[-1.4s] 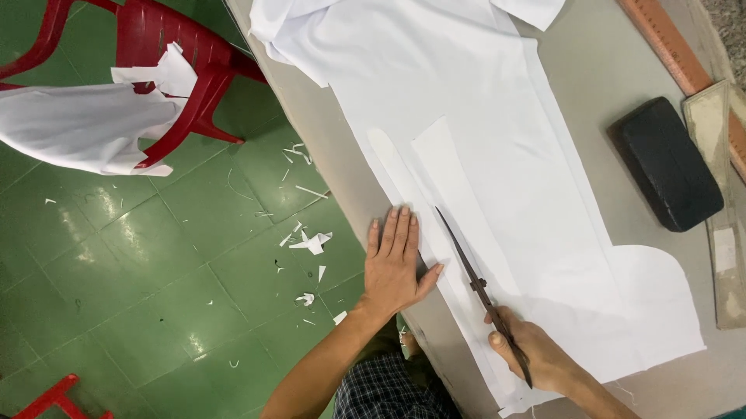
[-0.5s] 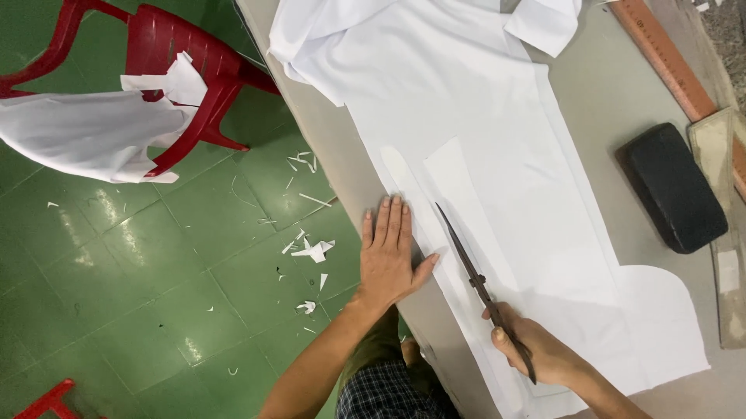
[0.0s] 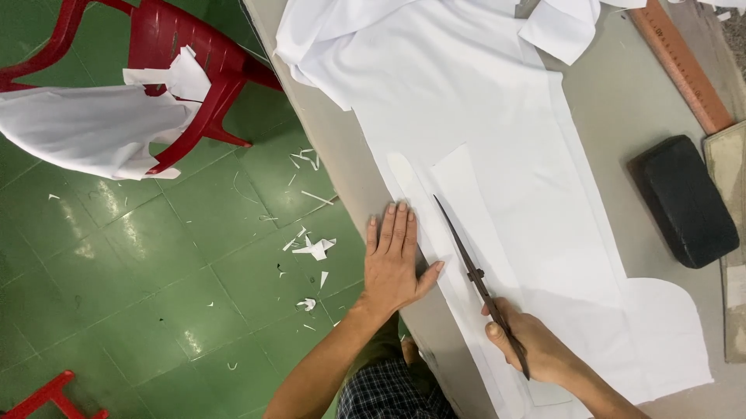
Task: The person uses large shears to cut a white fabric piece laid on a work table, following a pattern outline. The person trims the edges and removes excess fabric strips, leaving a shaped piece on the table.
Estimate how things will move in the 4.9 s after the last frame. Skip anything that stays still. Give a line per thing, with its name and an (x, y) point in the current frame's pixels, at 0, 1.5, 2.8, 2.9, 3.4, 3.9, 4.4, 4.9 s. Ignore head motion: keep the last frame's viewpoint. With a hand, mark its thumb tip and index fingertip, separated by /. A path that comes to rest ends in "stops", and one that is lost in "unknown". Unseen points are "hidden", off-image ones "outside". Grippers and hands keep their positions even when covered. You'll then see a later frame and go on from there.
large dark tailor's shears: (478, 280) (459, 245) (443, 216) (441, 218) (486, 277) (287, 210) (290, 151) (297, 165)
left hand: (444, 260)/(412, 211) (440, 257)/(408, 210) (436, 260)/(409, 211) (433, 262)/(406, 212) (358, 142)/(351, 85) (359, 87)/(383, 43) (357, 89)/(379, 45) (359, 94)/(380, 48)
right hand: (488, 322)/(483, 321) (466, 284)/(466, 290) (446, 252)/(451, 268) (445, 253)/(448, 267) (493, 336)/(472, 323) (241, 227)/(258, 222) (251, 156)/(230, 165) (259, 172)/(250, 165)

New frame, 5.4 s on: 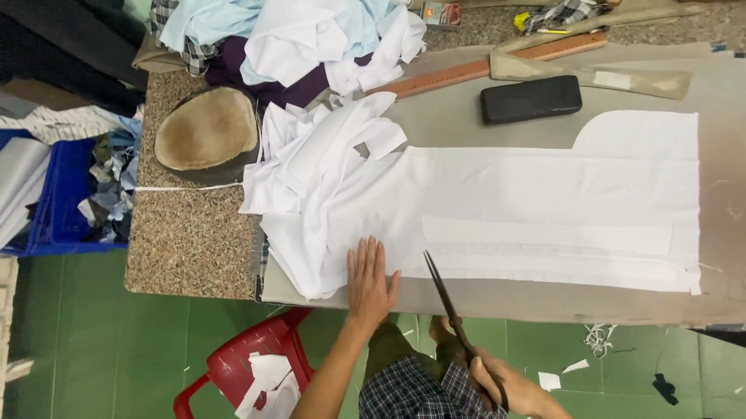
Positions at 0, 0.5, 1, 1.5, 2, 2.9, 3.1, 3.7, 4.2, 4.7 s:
large dark tailor's shears: (458, 326) (462, 330) (440, 316) (423, 286) (422, 281) (553, 281) (594, 249) (478, 219) (558, 161) (579, 213)
long white fabric collar strip: hidden (549, 265) (542, 262) (544, 261) (544, 261) (547, 273) (554, 270) (561, 275) (579, 265) (602, 226)
left hand: (399, 270)/(381, 243) (422, 292)/(404, 257) (405, 258)/(393, 229) (402, 254)/(392, 227) (402, 255)/(392, 228) (426, 264)/(428, 267) (456, 258)/(453, 259) (419, 257)/(418, 257) (516, 182)/(521, 194) (554, 120)/(553, 118)
right hand: (469, 362)/(451, 353) (476, 359)/(467, 354) (447, 350)/(440, 364) (422, 316)/(414, 317) (419, 311)/(412, 315) (592, 314)/(545, 314) (602, 305)/(590, 290) (487, 266)/(492, 250) (529, 219)/(534, 199) (610, 269)/(561, 247)

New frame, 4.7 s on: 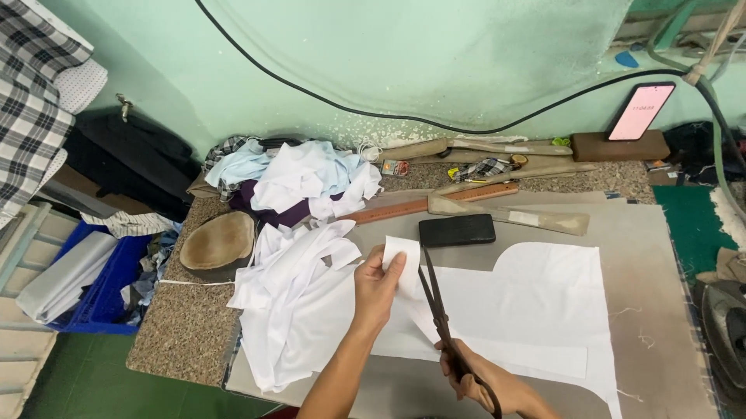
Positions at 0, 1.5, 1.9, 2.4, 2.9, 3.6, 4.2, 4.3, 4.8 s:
large dark tailor's shears: (442, 324) (448, 309) (475, 318) (575, 376) outside outside outside outside outside
long white fabric collar strip: (437, 334) (445, 335) (444, 336) (407, 332) (398, 326) (459, 273) stops
left hand: (402, 255)/(407, 253) (411, 263)/(379, 274) (403, 258)/(404, 263) (318, 289)/(320, 290) (453, 335)/(452, 337) (575, 396)/(559, 351) (570, 392)/(556, 350) stops
right hand: (458, 373)/(432, 352) (461, 353)/(451, 350) (486, 362)/(482, 358) (565, 414)/(559, 411) outside outside outside outside outside

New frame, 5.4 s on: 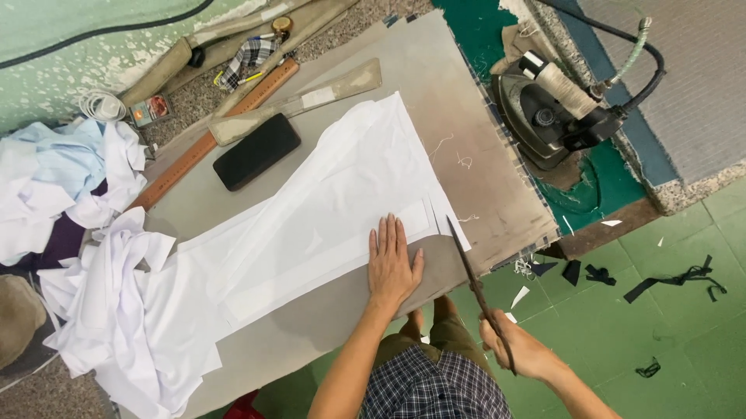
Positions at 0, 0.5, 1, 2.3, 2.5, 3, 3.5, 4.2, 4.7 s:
large dark tailor's shears: (478, 290) (578, 118) (534, 43) (522, 42) (525, 41) (525, 43) (510, 92) (514, 173) (521, 163)
small white fabric offcut: hidden hidden hidden hidden hidden hidden hidden (447, 203) (504, 207)
left hand: (421, 251)/(398, 220) (422, 250)/(396, 221) (418, 238)/(381, 244) (414, 247)/(380, 254) (412, 248)/(381, 254) (413, 249)/(379, 255) (419, 242)/(389, 247) (478, 207)/(436, 218) (534, 215)/(507, 214)
right hand: (480, 321)/(475, 330) (582, 165)/(602, 157) (553, 93)/(572, 64) (541, 80)/(560, 52) (541, 79)/(562, 55) (542, 80)/(556, 49) (554, 117)/(542, 113) (539, 182)/(548, 187) (557, 158)/(559, 163)

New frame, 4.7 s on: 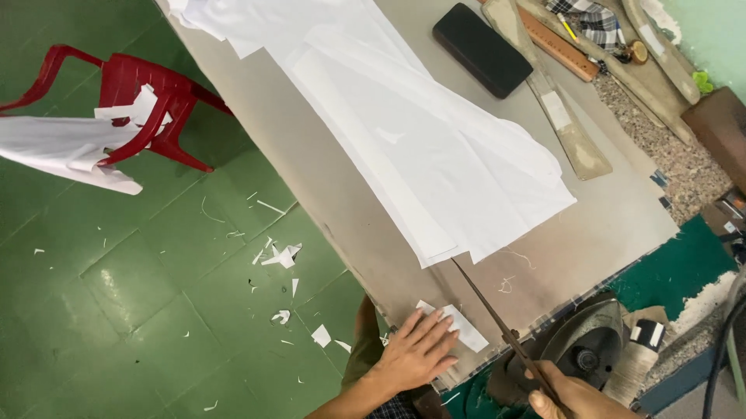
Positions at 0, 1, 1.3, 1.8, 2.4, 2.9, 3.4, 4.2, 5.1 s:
large dark tailor's shears: (512, 339) (458, 316) (456, 311) (455, 307) (446, 290) (448, 288) (442, 280) (427, 255) (418, 234)
left hand: (461, 361)/(457, 332) (407, 267)/(418, 263) stops
right hand: (530, 378)/(517, 378) (468, 346)/(457, 353) (462, 344)/(454, 347) (458, 338)/(455, 342) (454, 323)/(449, 326) (458, 320)/(452, 325) (448, 310)/(448, 316) (434, 285)/(437, 295) (424, 263)/(427, 275)

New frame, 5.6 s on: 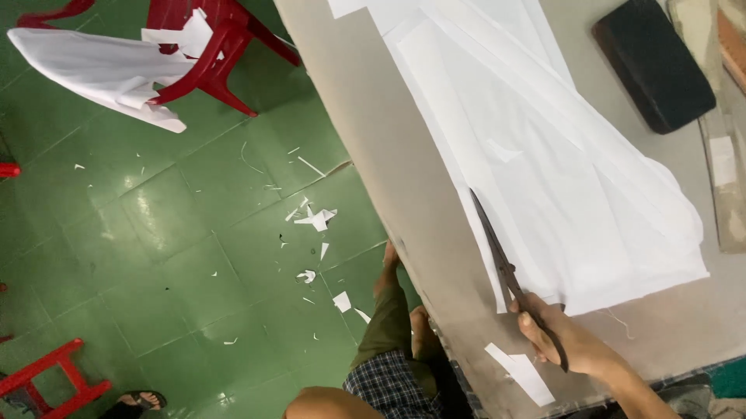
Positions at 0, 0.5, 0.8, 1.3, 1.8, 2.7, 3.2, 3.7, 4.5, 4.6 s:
large dark tailor's shears: (509, 274) (507, 290) (508, 269) (500, 260) (501, 251) (489, 230) (481, 209) (481, 202) (458, 151) (457, 146)
left hand: outside (440, 267)/(428, 258) (460, 224)/(451, 177) (463, 221)/(449, 172) (463, 216)/(448, 167) (439, 160)/(443, 168) (442, 143)/(444, 154) stops
right hand: (518, 317)/(505, 316) (516, 337)/(517, 314) (525, 308)/(516, 304) (508, 298)/(492, 302) (509, 284)/(499, 304) (496, 266)/(490, 275) (488, 242)/(477, 255) (489, 229)/(481, 246) (467, 177)/(464, 198) (464, 169)/(465, 196)

